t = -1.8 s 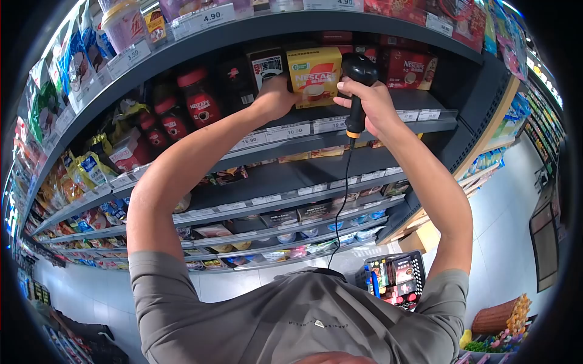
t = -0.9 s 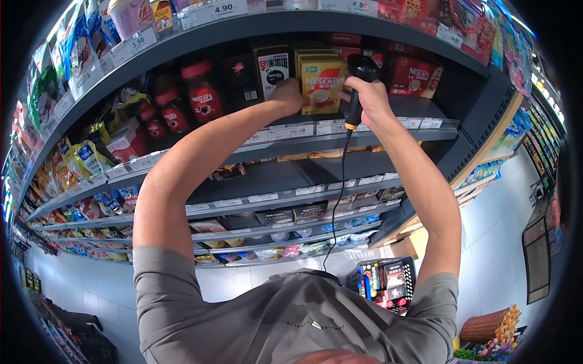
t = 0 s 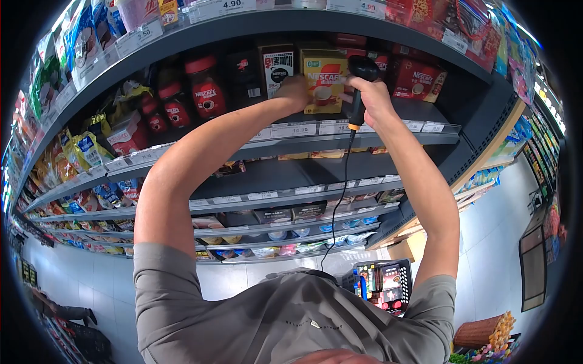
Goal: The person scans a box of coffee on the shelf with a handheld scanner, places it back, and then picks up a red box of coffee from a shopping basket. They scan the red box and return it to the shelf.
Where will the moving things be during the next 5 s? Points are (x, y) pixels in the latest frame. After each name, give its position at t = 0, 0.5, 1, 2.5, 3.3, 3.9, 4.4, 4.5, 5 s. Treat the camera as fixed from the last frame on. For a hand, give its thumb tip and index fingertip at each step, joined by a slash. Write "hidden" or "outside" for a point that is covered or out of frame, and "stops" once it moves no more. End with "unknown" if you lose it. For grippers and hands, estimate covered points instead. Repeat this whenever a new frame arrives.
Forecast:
black handheld barcode scanner: (362, 78) (363, 78) (364, 78) (400, 232) (354, 311) (371, 321) (404, 314) (399, 313) (385, 307)
left hand: (315, 100)/(298, 84) (318, 99)/(303, 92) (316, 96)/(304, 94) (309, 248)/(306, 244) (251, 297)/(249, 297) (298, 299)/(296, 299) (359, 284)/(350, 270) (362, 285)/(353, 274) (360, 285)/(360, 271)
right hand: (346, 80)/(346, 72) (348, 78)/(347, 73) (349, 77)/(347, 73) (386, 239)/(387, 223) (334, 316)/(343, 313) (358, 331)/(367, 323) (395, 322)/(399, 317) (392, 321)/(397, 316) (381, 313)/(382, 311)

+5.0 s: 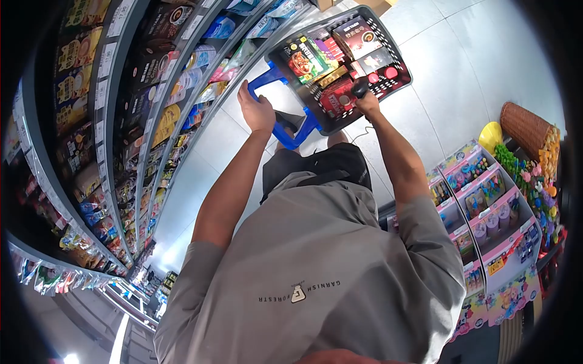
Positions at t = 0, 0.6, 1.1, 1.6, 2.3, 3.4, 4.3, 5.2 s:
black handheld barcode scanner: (361, 88) (376, 74) (357, 69) (352, 68) (392, 61) (267, 178) (153, 214) (158, 214)
red and white Nescafe coffee box: (373, 62) (373, 62) (372, 61) (373, 62) (364, 73) (237, 158) (151, 188) (156, 189)
left hand: (260, 96)/(245, 80) (260, 97)/(246, 82) (257, 100)/(245, 84) (259, 102)/(247, 84) (260, 100)/(248, 82) (223, 173)/(190, 171) (153, 215)/(153, 206) (154, 217)/(150, 202)
right hand: (357, 101)/(360, 94) (373, 83)/(382, 80) (358, 78)/(364, 72) (356, 74)/(360, 70) (378, 73)/(384, 67) (255, 187)/(259, 174) (156, 219)/(155, 209) (163, 220)/(161, 212)

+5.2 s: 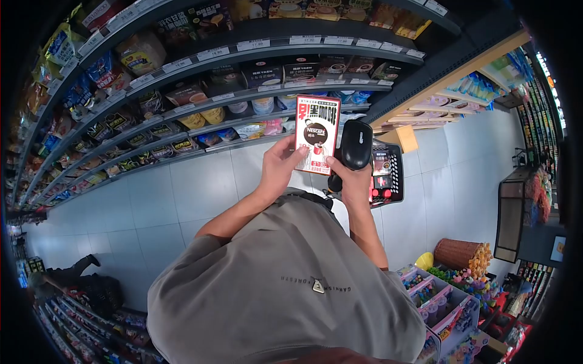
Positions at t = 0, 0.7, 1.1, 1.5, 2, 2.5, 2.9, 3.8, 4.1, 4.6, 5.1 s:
black handheld barcode scanner: (354, 147) (365, 151) (356, 154) (345, 157) (352, 158) (349, 159) (353, 161) (352, 153) (351, 152) (355, 146) (359, 152)
red and white Nescafe coffee box: (316, 135) (317, 136) (309, 138) (301, 143) (295, 146) (298, 142) (303, 137) (310, 135) (308, 133) (305, 146) (297, 135)
left hand: (305, 149)/(306, 136) (308, 153)/(304, 134) (306, 154)/(305, 136) (319, 171)/(296, 134) (305, 172)/(307, 139) (294, 165)/(300, 138) (299, 152)/(300, 132) (296, 143)/(308, 141) (297, 144)/(306, 139) (307, 159)/(293, 139) (301, 154)/(291, 131)
right hand: (328, 158)/(337, 151) (341, 161)/(348, 150) (330, 167)/(343, 149) (319, 172)/(328, 154) (323, 170)/(334, 152) (322, 172)/(331, 157) (320, 173)/(335, 156) (326, 164)/(335, 152) (325, 163)/(333, 151) (331, 156)/(342, 136) (329, 163)/(344, 143)

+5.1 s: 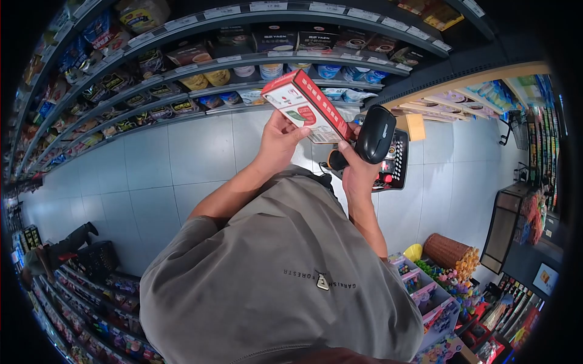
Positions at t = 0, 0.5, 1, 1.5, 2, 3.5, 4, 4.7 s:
black handheld barcode scanner: (373, 136) (373, 142) (371, 146) (320, 167) (314, 169) (357, 154) (313, 156) (325, 115)
red and white Nescafe coffee box: (307, 107) (316, 107) (317, 111) (294, 98) (298, 103) (305, 120) (274, 112) (269, 100)
left hand: (309, 129)/(301, 103) (305, 126)/(307, 110) (301, 125)/(307, 114) (289, 118)/(285, 99) (291, 123)/(288, 103) (299, 137)/(300, 116) (283, 137)/(276, 104) (270, 124)/(267, 94)
right hand: (340, 144)/(358, 123) (344, 145)/(358, 133) (346, 148)/(355, 138) (307, 187)/(313, 169) (298, 190)/(307, 177) (323, 157)/(336, 152) (285, 160)/(302, 145) (297, 126)/(306, 123)

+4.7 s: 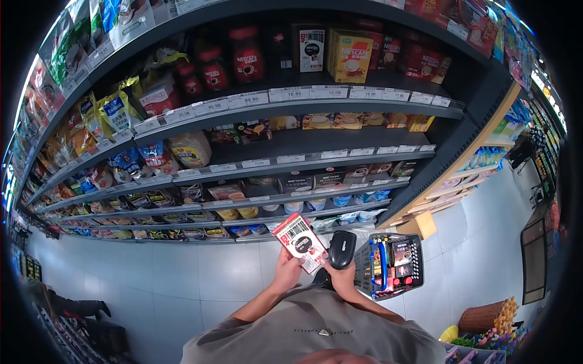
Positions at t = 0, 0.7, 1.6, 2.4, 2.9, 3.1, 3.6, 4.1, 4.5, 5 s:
black handheld barcode scanner: (342, 249) (369, 216) (371, 207) stops
red and white Nescafe coffee box: (301, 243) (335, 207) (306, 51) (307, 55) stops
left hand: (302, 261)/(298, 238) (337, 225)/(331, 215) (296, 72)/(289, 59) (300, 69)/(293, 63) (307, 71)/(300, 66) (303, 70)/(299, 65) (312, 67)/(302, 63) stops
right hand: (322, 261)/(328, 257) (351, 225)/(355, 220) (356, 217)/(358, 211) stops

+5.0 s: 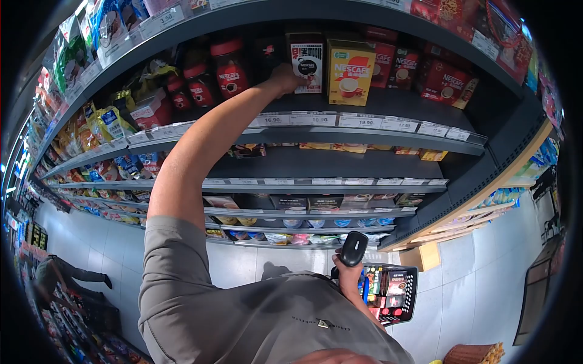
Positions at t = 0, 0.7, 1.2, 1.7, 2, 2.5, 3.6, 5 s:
black handheld barcode scanner: (353, 249) (353, 252) (354, 254) (347, 258) (346, 264) (327, 280) (356, 330) (389, 295)
left hand: (308, 83)/(302, 77) (305, 83)/(297, 79) (269, 125)/(273, 110) (257, 275)/(255, 277) (261, 292)/(257, 292) (271, 277)/(271, 274) (283, 306)/(283, 305) (365, 278)/(367, 275)
right hand: (334, 257)/(339, 252) (335, 259)/(339, 254) (335, 263)/(339, 258) (331, 269)/(334, 264) (329, 273)/(331, 273) (310, 290)/(313, 291) (338, 338)/(347, 334) (390, 300)/(392, 298)

